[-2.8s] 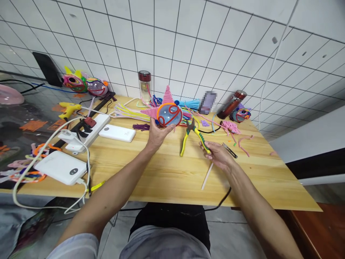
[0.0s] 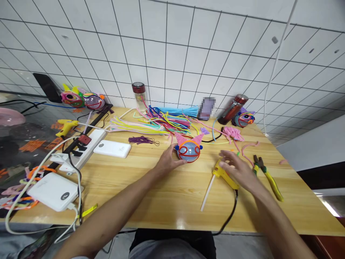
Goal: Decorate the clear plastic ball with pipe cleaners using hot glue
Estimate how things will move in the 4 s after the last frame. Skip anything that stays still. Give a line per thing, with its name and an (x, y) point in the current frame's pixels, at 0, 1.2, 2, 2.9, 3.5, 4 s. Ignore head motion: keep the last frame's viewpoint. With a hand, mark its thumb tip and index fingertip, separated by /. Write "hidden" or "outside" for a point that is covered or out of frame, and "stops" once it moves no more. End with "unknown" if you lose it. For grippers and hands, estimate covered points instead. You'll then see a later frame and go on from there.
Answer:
plastic ball decorated with pipe cleaners and pink fins: (189, 150) (187, 137) stops
left hand: (187, 162)/(179, 145) (172, 146)/(171, 141) (166, 142)/(168, 140) (165, 124)/(168, 125) (167, 127)/(168, 127) (156, 121)/(158, 121)
right hand: (221, 161)/(220, 153) (207, 151)/(205, 147) (202, 158)/(199, 155) (201, 158)/(199, 158) (200, 159)/(197, 160) (200, 160)/(196, 161)

